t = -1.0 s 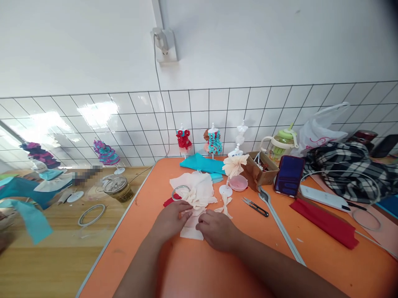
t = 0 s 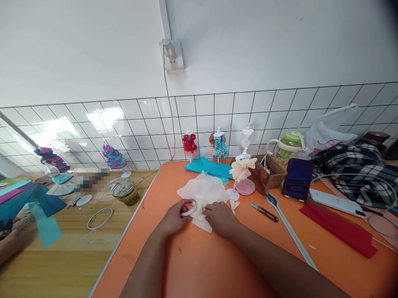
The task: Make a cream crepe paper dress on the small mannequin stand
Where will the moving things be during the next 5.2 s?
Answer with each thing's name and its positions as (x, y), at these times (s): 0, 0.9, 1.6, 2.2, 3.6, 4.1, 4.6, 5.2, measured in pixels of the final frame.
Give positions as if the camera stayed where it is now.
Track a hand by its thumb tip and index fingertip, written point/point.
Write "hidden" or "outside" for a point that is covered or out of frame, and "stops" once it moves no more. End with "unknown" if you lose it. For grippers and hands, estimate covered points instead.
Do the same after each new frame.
white tape roll: (188, 208) (184, 197) (192, 202) (196, 201) (176, 203) (174, 193) (199, 205) (245, 205)
round pink plastic lid: (245, 187) (245, 187) (245, 185) (233, 200) (202, 192) stops
cream crepe paper sheet: (204, 194) (207, 188) stops
small red paper scrap: (185, 202) (196, 198) (199, 199) stops
left hand: (191, 218)/(192, 203) (188, 206)/(190, 206) (191, 214)/(200, 208) (193, 212)/(201, 206) (178, 197)/(182, 195) (172, 195)/(175, 185) (176, 200)/(200, 191) (246, 216)/(245, 195)
right hand: (207, 218)/(206, 217) (204, 212)/(203, 211) (249, 192)/(244, 191) (252, 221)/(243, 223) (210, 196)/(206, 195) (206, 195)/(207, 193) (215, 205)/(209, 197) (247, 211)/(245, 214)

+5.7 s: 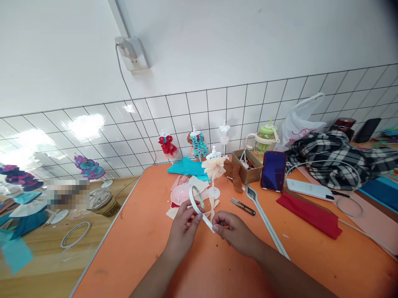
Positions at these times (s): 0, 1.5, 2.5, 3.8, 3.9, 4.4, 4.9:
white tape roll: (197, 199) (185, 203) (189, 202) (191, 204) (193, 205) (192, 205) (188, 201)
black thread snips: (243, 206) hidden hidden (224, 222) (224, 223) (222, 219) hidden
left hand: (202, 214)/(205, 210) (195, 212)/(187, 195) (203, 217)/(196, 200) (203, 218)/(196, 198) (205, 220)/(197, 198) (206, 221)/(197, 199) (203, 219)/(192, 196)
right hand: (214, 226)/(217, 230) (208, 225)/(208, 232) (208, 225)/(211, 232) (212, 224)/(212, 224) (211, 225)/(212, 225) (213, 221)/(214, 209) (213, 222)/(212, 235)

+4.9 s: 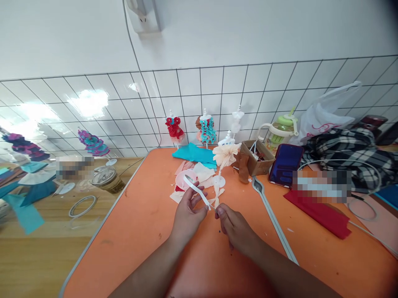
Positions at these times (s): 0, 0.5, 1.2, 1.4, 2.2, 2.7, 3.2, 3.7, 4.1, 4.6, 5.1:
white tape roll: (195, 186) (194, 186) (195, 186) (197, 187) (196, 189) (198, 187) (202, 193) (203, 194) (201, 191) (194, 188) (196, 186)
black thread snips: hidden hidden hidden hidden hidden (217, 206) (232, 209) (230, 213) (230, 211) (229, 209) hidden
left hand: (209, 205)/(199, 182) (209, 206)/(199, 181) (210, 206)/(200, 183) (212, 208)/(202, 183) (214, 210)/(203, 185) (214, 210)/(202, 183) (221, 218)/(209, 188) (213, 205)/(205, 184) (217, 213)/(197, 180) (212, 207)/(194, 178) (213, 209)/(198, 180)
right hand: (220, 209)/(216, 221) (221, 208)/(218, 223) (220, 210)/(218, 224) (219, 210)/(218, 223) (217, 210)/(215, 219) (219, 210)/(215, 209) (219, 210)/(218, 212) (217, 214)/(218, 220) (218, 213)/(217, 210) (222, 207)/(221, 213) (219, 213)/(220, 226)

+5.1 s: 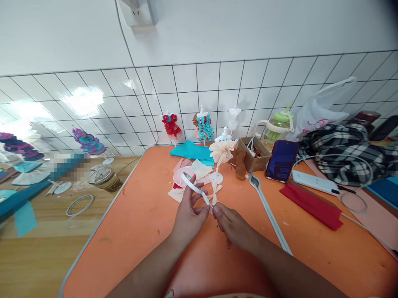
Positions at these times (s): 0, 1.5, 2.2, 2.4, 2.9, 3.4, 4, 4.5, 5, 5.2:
white tape roll: (193, 183) (193, 185) (197, 192) (193, 193) (197, 193) (198, 191) (186, 185) (186, 186) (188, 189) (188, 189)
black thread snips: hidden hidden (229, 205) (226, 208) (225, 206) (225, 204) hidden hidden (210, 202) (210, 202)
left hand: (210, 205)/(195, 177) (212, 207)/(192, 176) (215, 209)/(208, 185) (208, 200)/(209, 197) (213, 213)/(208, 191) (213, 215)/(207, 187) (206, 204)/(194, 180) (207, 205)/(194, 180) (210, 208)/(195, 180) (211, 208)/(196, 181)
right hand: (215, 208)/(217, 221) (217, 209)/(215, 212) (216, 207)/(217, 211) (214, 211)/(213, 214) (214, 213)/(214, 204) (216, 210)/(220, 206) (219, 210)/(214, 222) stops

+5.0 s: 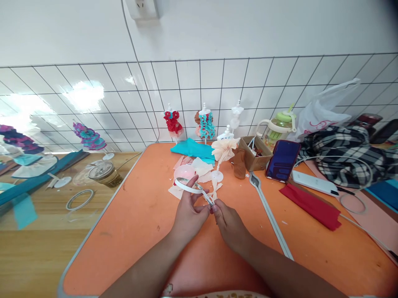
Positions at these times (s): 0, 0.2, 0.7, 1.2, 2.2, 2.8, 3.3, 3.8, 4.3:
white tape roll: (188, 185) (188, 185) (188, 185) (195, 189) (193, 192) (192, 192) (191, 191) (188, 189) (186, 185)
black thread snips: (210, 199) (210, 200) (228, 203) (228, 203) (226, 204) (222, 206) (224, 207) (227, 202) hidden
left hand: (211, 205)/(196, 177) (211, 205)/(197, 178) (210, 203)/(195, 173) (217, 211)/(204, 181) (212, 206)/(207, 187) (209, 205)/(204, 186) (211, 204)/(203, 182) (209, 202)/(199, 178) (209, 202)/(200, 179)
right hand: (214, 207)/(212, 216) (214, 207)/(213, 216) (222, 206)/(220, 198) (217, 204)/(214, 204) (219, 206)/(219, 209) (219, 209)/(221, 211) (221, 209)/(222, 212) (223, 201)/(227, 202) (215, 207)/(218, 220)

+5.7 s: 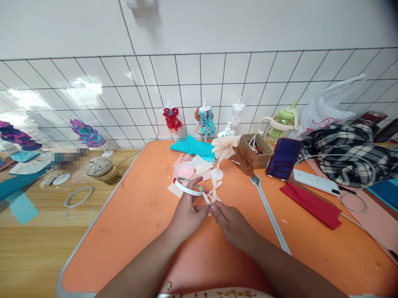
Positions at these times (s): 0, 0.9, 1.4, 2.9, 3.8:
right hand: (213, 208)/(217, 220) (211, 206)/(211, 216) (213, 205)/(214, 217) (215, 201)/(211, 201) (212, 203)/(213, 199)

